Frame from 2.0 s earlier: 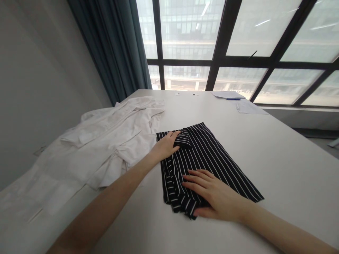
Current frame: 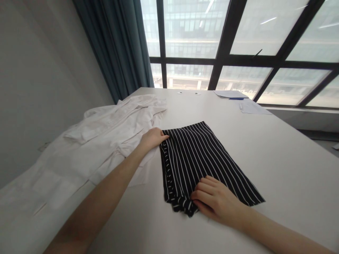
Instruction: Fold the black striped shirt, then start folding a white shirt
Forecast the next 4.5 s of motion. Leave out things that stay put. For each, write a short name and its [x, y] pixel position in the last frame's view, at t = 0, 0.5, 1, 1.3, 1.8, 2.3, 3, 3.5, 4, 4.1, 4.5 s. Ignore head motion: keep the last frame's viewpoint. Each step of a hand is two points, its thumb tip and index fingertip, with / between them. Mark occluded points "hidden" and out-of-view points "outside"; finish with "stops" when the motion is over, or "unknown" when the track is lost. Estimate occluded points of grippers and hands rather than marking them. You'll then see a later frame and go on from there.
black striped shirt: [199, 164] [198, 164] [199, 164] [198, 164] [197, 165] [197, 181] [198, 182] [198, 180] [197, 181] stops
left hand: [168, 136]/[162, 141] [163, 133]/[159, 135] [174, 138]/[175, 137] [185, 150]/[186, 141] [183, 148]/[183, 137] [170, 136]/[169, 132] [169, 135]/[169, 134] [168, 131]/[169, 133] [172, 132]/[171, 133] [172, 133]/[170, 133] [169, 133]/[169, 130]
right hand: [194, 201]/[192, 202] [195, 202]/[191, 202] [191, 209]/[188, 208] [191, 213]/[186, 211] [206, 172]/[197, 162] [211, 199]/[201, 178] [211, 132]/[210, 134] [218, 132]/[215, 129] [214, 133]/[210, 131] [214, 133]/[210, 133] [214, 133]/[212, 135]

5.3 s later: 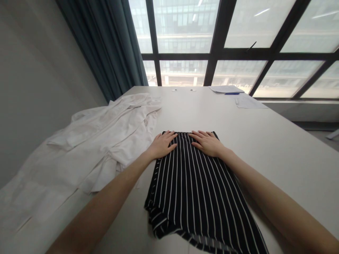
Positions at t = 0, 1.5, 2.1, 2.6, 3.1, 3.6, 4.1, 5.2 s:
black striped shirt: [193, 181] [193, 180] [191, 179] [189, 167] [189, 164] [190, 160] [200, 153] [196, 157]
left hand: [177, 144]/[179, 136] [163, 134]/[166, 124] [180, 146]/[181, 136] [168, 136]/[172, 131] [160, 135]/[168, 130] [160, 131]/[159, 131] [163, 139]/[171, 137] [173, 139]/[180, 139]
right hand: [192, 143]/[189, 135] [215, 129]/[214, 130] [199, 138]/[195, 136] [194, 143]/[192, 133] [176, 204]/[175, 187] [196, 184]/[190, 187] [193, 170]/[191, 171] [189, 185]/[174, 192]

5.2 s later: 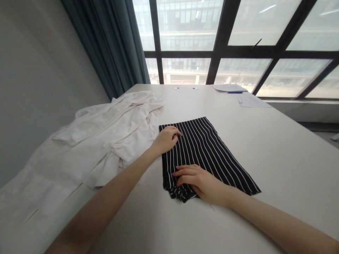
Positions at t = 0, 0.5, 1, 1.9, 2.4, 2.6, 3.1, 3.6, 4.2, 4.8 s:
black striped shirt: [198, 155] [195, 157] [194, 161] [194, 171] stops
left hand: [175, 136]/[182, 137] [180, 143]/[182, 133] [180, 144]/[180, 133] [185, 175]/[186, 154] [202, 210]/[215, 197] [200, 222]/[217, 206] [198, 228]/[220, 221] [188, 160]/[191, 154] [176, 148]/[177, 138] [179, 151]/[182, 143]
right hand: [191, 182]/[176, 189] [202, 152]/[194, 149] [198, 175]/[194, 156] [200, 176]/[193, 158] [199, 159]/[189, 149] [196, 160]/[188, 148] [195, 139]/[193, 131] [204, 158]/[199, 145] [197, 173]/[190, 160] [198, 172]/[190, 160]

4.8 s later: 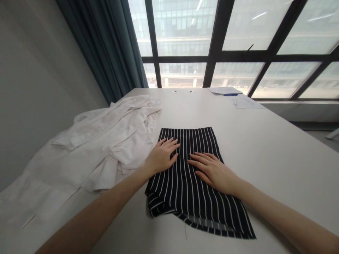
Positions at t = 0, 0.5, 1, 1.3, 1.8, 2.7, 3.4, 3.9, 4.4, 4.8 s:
right hand: [195, 173]/[187, 162] [196, 172]/[187, 162] [194, 184]/[187, 163] [191, 216]/[174, 190] [192, 228]/[173, 215] [191, 202]/[177, 182] [193, 230]/[172, 200] [195, 173]/[186, 167] [193, 188]/[182, 173] [192, 195]/[180, 187]

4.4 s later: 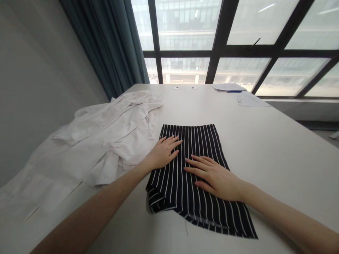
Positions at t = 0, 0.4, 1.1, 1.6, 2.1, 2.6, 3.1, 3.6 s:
black striped shirt: [191, 172] [191, 172] [192, 172] [191, 171] [191, 172] [202, 155] stops
right hand: [194, 185]/[184, 170] [193, 192]/[182, 183] [195, 182]/[184, 171] [196, 197]/[178, 185] [193, 191]/[180, 173] [214, 167]/[203, 157] [194, 181]/[189, 182] [196, 184]/[189, 184]

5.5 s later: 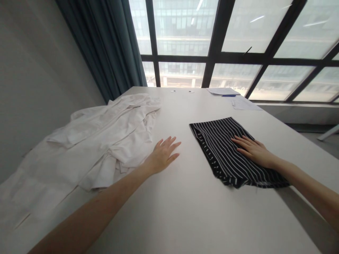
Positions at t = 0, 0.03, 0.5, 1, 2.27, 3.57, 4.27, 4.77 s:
black striped shirt: [234, 149] [239, 148] [263, 149] [293, 149] [289, 147] stops
white shirt: [95, 140] [95, 140] [95, 140] [95, 140] [95, 139] [109, 138] [102, 138] [113, 139]
left hand: [177, 152]/[180, 143] [178, 153]/[180, 144] [178, 153]/[180, 145] [176, 152]/[179, 146] [117, 123]/[108, 117] [168, 142]/[168, 145] [152, 127]/[153, 131] [170, 142]/[168, 148]

